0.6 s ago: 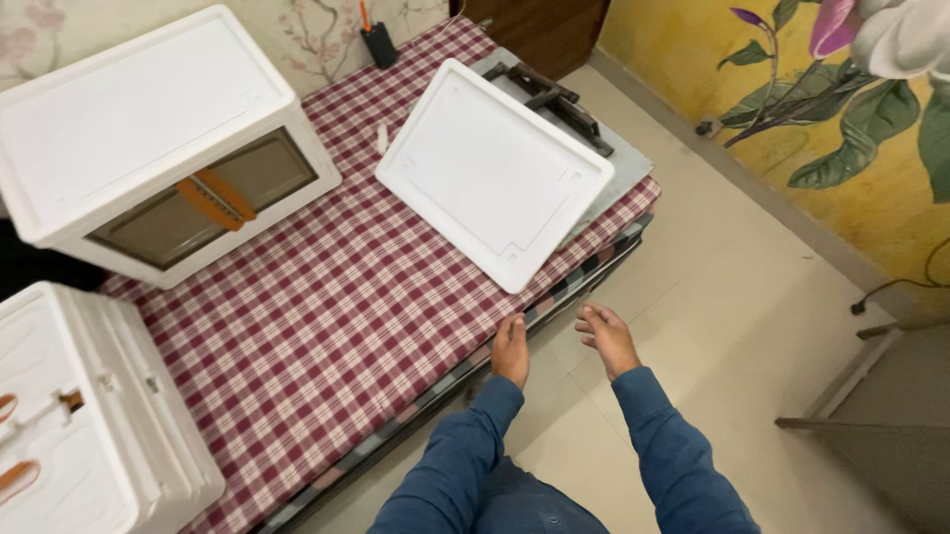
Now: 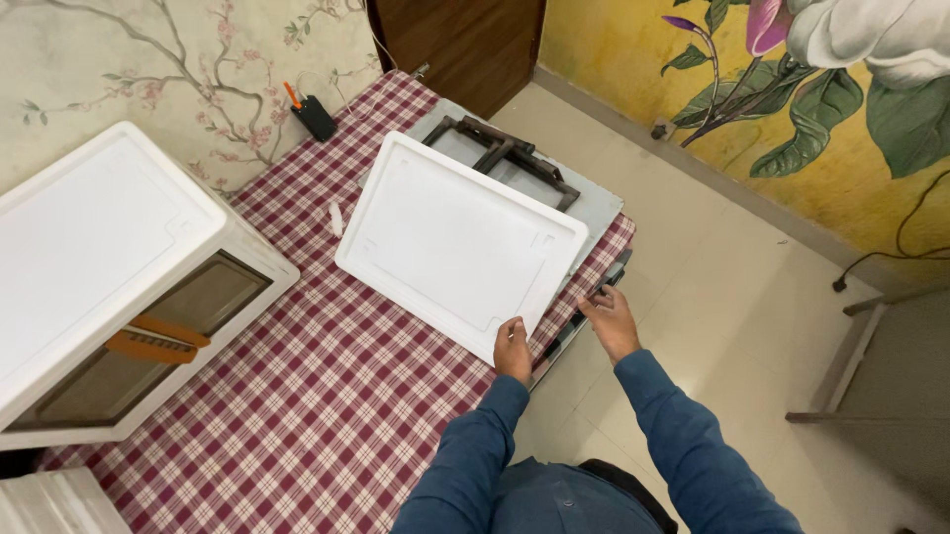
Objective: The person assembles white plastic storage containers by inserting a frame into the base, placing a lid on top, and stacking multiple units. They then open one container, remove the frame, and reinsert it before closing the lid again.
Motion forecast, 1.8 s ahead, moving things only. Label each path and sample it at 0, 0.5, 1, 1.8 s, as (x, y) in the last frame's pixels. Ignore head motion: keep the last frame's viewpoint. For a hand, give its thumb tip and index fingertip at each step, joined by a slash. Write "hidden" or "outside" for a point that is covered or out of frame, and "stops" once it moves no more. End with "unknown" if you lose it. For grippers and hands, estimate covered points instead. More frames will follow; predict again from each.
white plastic lid: (460, 245) (464, 246) (457, 272) (388, 377)
left hand: (518, 322)/(521, 317) (521, 295)/(516, 290) (530, 352)/(511, 354) (453, 482)/(420, 492)
right hand: (583, 299)/(605, 286) (557, 240)/(584, 216) (553, 283)/(545, 271) (499, 430)/(494, 414)

